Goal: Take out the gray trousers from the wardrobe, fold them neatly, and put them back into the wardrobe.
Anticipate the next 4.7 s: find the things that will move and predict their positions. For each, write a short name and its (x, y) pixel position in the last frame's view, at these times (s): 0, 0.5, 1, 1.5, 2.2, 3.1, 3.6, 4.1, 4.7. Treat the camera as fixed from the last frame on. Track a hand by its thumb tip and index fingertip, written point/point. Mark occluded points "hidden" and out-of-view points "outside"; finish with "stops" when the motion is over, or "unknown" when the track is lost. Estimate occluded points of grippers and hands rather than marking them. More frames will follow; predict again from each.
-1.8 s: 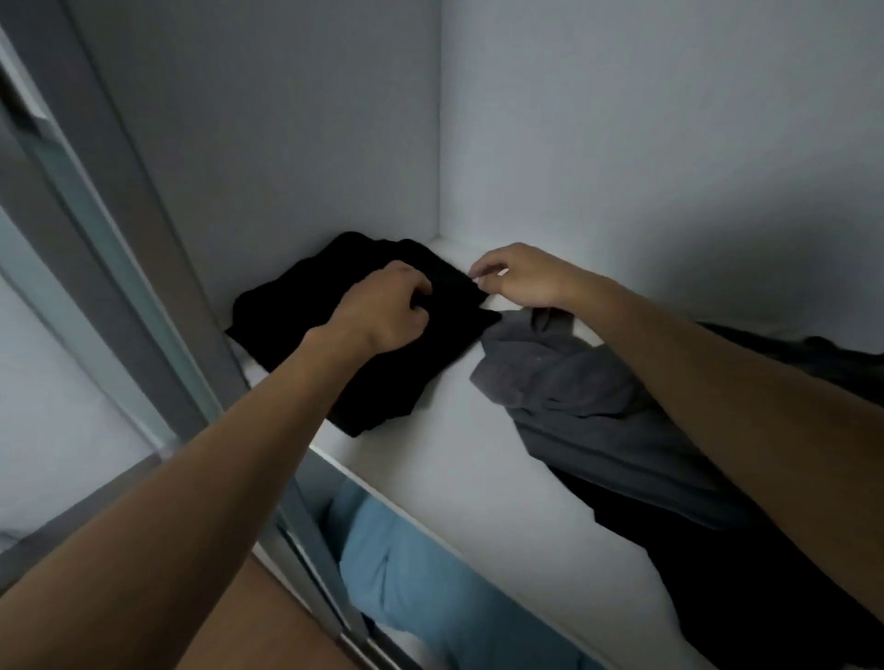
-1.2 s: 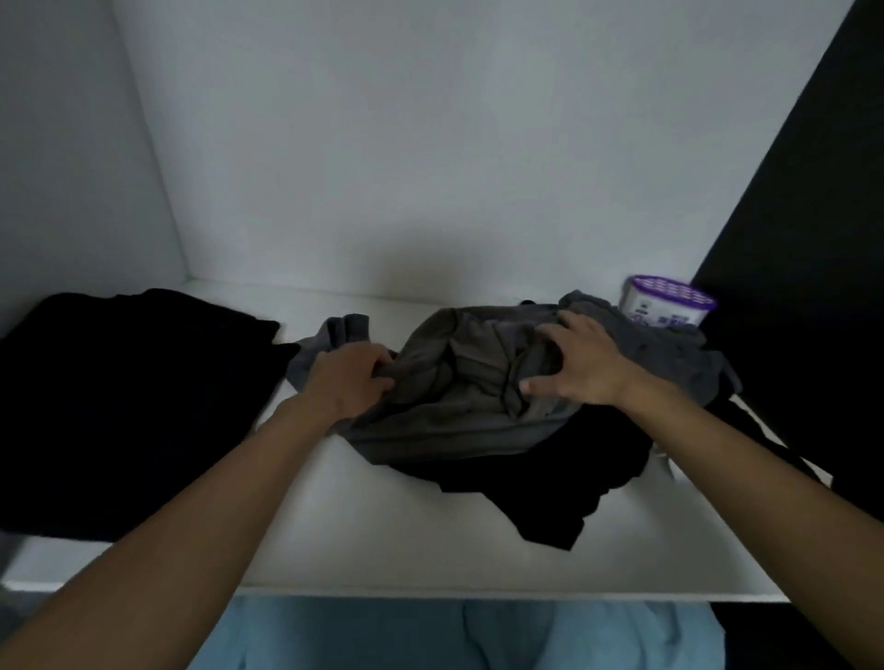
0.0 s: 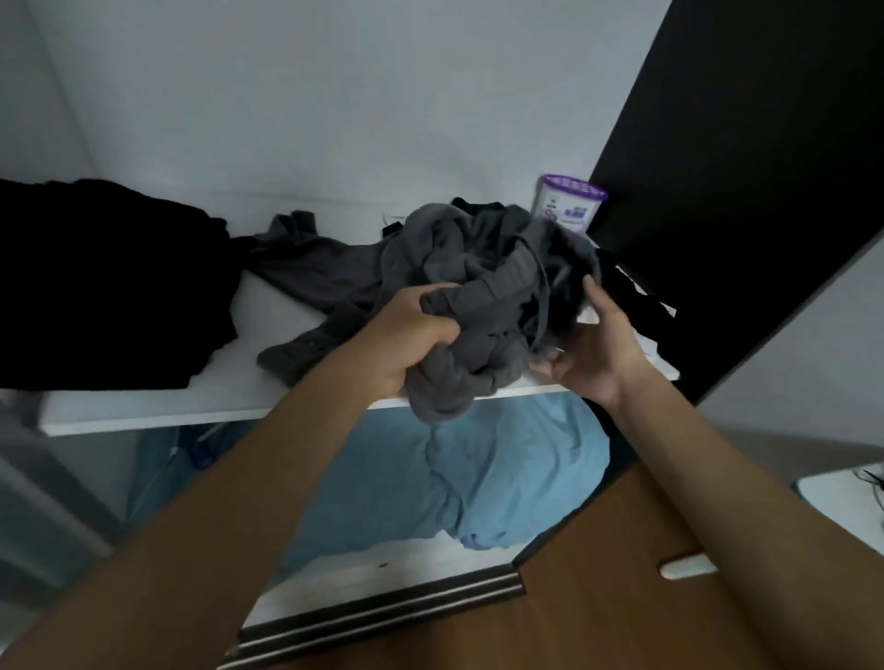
gray trousers: (463, 304) (486, 530) outside outside outside outside outside outside outside
left hand: (446, 340)/(484, 314) outside/(467, 637) outside outside outside outside outside outside outside
right hand: (572, 283)/(532, 302) (542, 508)/(527, 495) outside outside outside outside outside outside outside

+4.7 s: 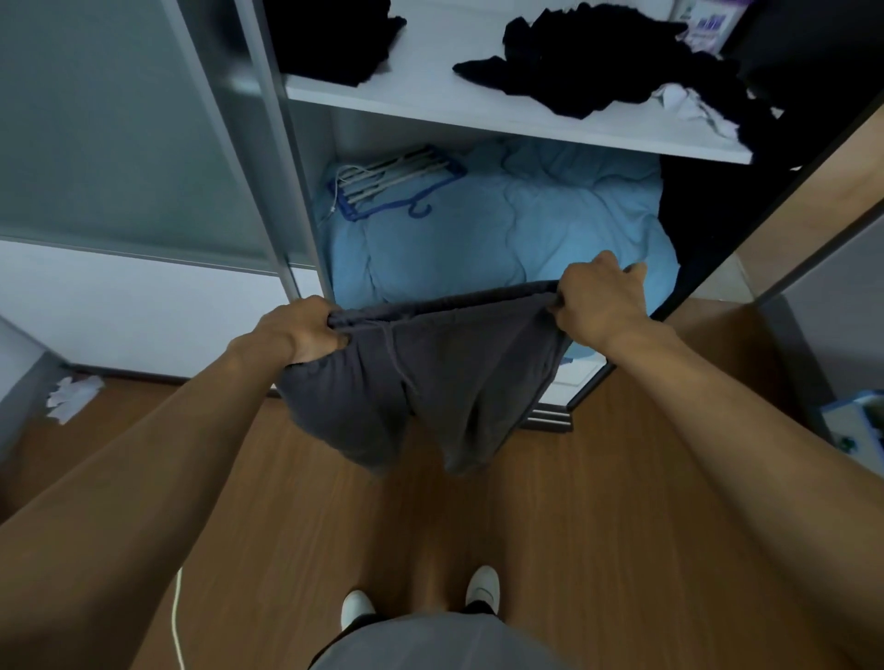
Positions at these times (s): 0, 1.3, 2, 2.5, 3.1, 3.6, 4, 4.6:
gray trousers: (428, 366) (438, 354) (454, 344) (421, 356) (431, 354) (477, 349) (482, 357) (452, 345)
left hand: (349, 335)/(344, 324) (327, 402)/(354, 383) (416, 312)/(426, 317) (399, 302)/(413, 286) (357, 269)/(364, 269) (452, 304)/(441, 279) (474, 259)/(480, 251) (435, 294)/(442, 314)
right hand: (559, 302)/(575, 309) (508, 236)/(499, 239) (536, 241)/(539, 257) (451, 331)/(482, 357) (493, 299)/(480, 284) (538, 266)/(524, 243) (532, 321)/(526, 301) (516, 265)/(494, 266)

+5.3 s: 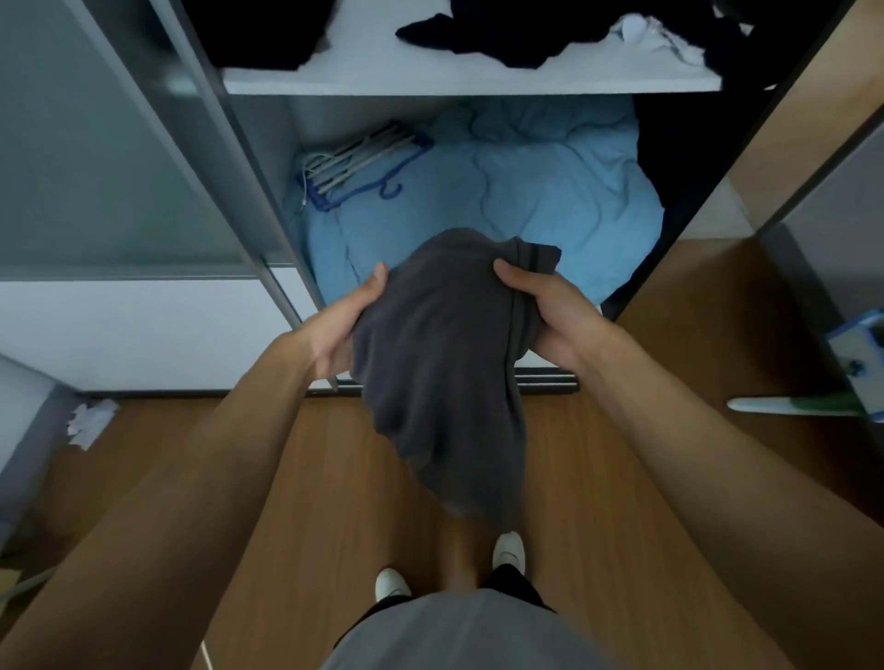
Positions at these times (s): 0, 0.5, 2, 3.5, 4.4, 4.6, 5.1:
gray trousers: (449, 359) (460, 342) (437, 368) (411, 369) (406, 387) (404, 380) (358, 357)
left hand: (384, 266)/(414, 291) (440, 255)/(449, 265) (399, 343)/(401, 323) (356, 270)/(358, 277) (358, 357)/(364, 318) (350, 330)/(336, 326) (309, 241)/(314, 222)
right hand: (493, 267)/(483, 269) (503, 300)/(487, 298) (472, 294)/(461, 298) (469, 310)/(497, 282) (474, 337)/(501, 343) (471, 323)/(480, 329) (415, 349)/(433, 316)

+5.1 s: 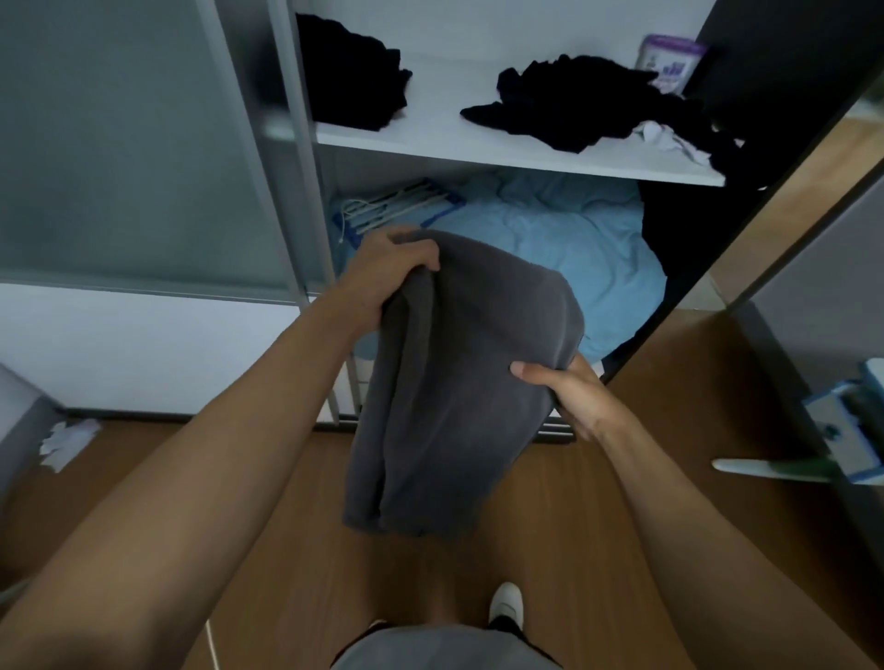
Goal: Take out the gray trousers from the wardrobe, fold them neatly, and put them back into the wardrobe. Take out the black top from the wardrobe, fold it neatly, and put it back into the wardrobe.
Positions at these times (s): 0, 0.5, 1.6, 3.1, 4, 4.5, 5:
gray trousers: (456, 373) (415, 376) (555, 319) (463, 59) (472, 82) (474, 69) (474, 69)
black top: (573, 102) (573, 102) (573, 102) (573, 102) (573, 102) (574, 98) (603, 87)
left hand: (438, 269)/(441, 254) (373, 343)/(344, 324) (513, 289)/(512, 290) (436, 35)/(423, 77) (452, 89)/(440, 78) (544, 92)/(541, 82) (533, 101)/(526, 104)
right hand: (506, 369)/(510, 344) (469, 324)/(444, 319) (575, 346)/(554, 340) (523, 89)/(524, 104) (493, 75)/(502, 90) (594, 110)/(599, 98) (684, 39)/(682, 30)

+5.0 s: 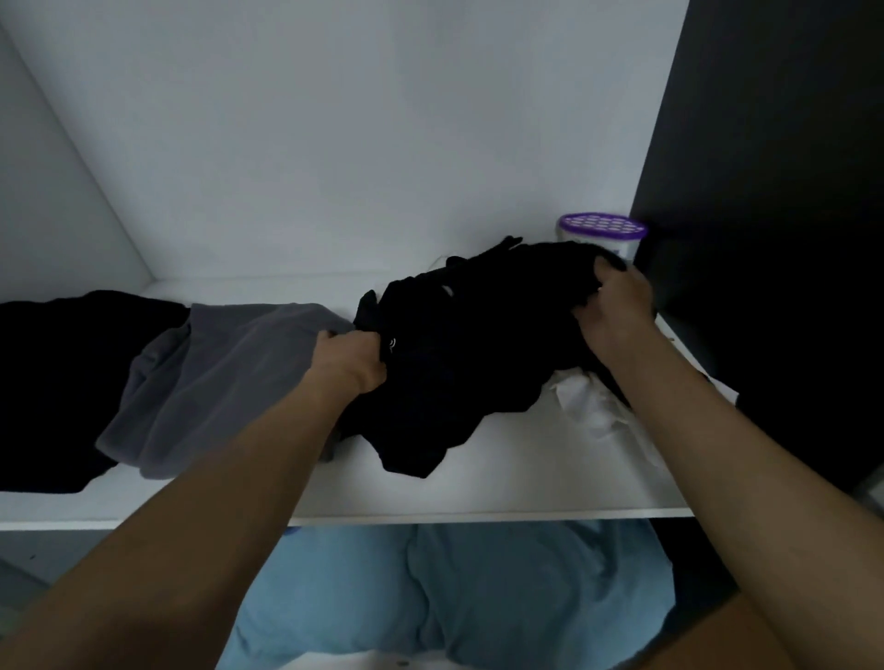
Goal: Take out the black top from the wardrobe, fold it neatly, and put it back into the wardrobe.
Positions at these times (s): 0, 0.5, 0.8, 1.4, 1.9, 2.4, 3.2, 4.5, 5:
black top: (470, 345) (490, 323) (470, 317) (346, 342) (179, 433) (382, 535) outside hidden outside
left hand: (381, 360)/(375, 361) (413, 219)/(436, 223) (411, 209)/(429, 213) (77, 279)/(118, 270) (108, 281)/(179, 314) (282, 529)/(336, 390) outside outside outside
right hand: (585, 264)/(580, 250) (614, 358)/(606, 343) (506, 383)/(529, 284) (554, 274)/(554, 270) (242, 445)/(285, 317) (505, 334)/(442, 311) outside unknown

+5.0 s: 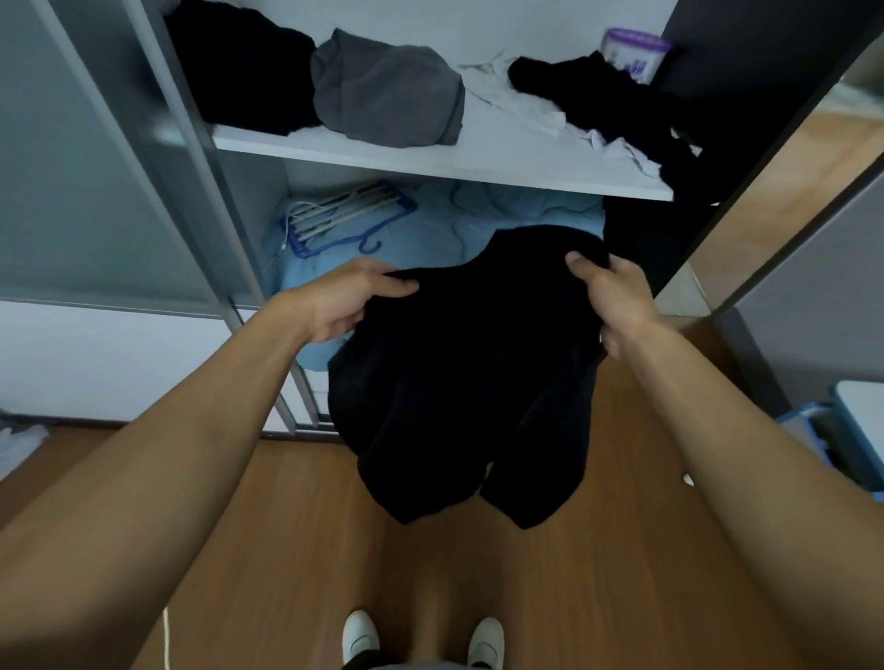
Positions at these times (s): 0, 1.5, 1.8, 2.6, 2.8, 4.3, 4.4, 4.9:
black top: (477, 373) (471, 448) (465, 460) (483, 437) (480, 449) (499, 477) (499, 482) (529, 494)
left hand: (415, 289)/(427, 290) (436, 408)/(430, 411) (402, 414)/(393, 415) (458, 362)/(455, 370) (492, 370)/(495, 384) (505, 394)/(505, 390) (486, 404)/(486, 390) (456, 435)/(451, 446)
right hand: (564, 254)/(560, 256) (493, 327)/(488, 337) (531, 365)/(524, 367) (572, 379)/(567, 390) (523, 384)/(523, 388) (518, 398)/(522, 398) (519, 392)/(521, 393) (518, 413)/(499, 396)

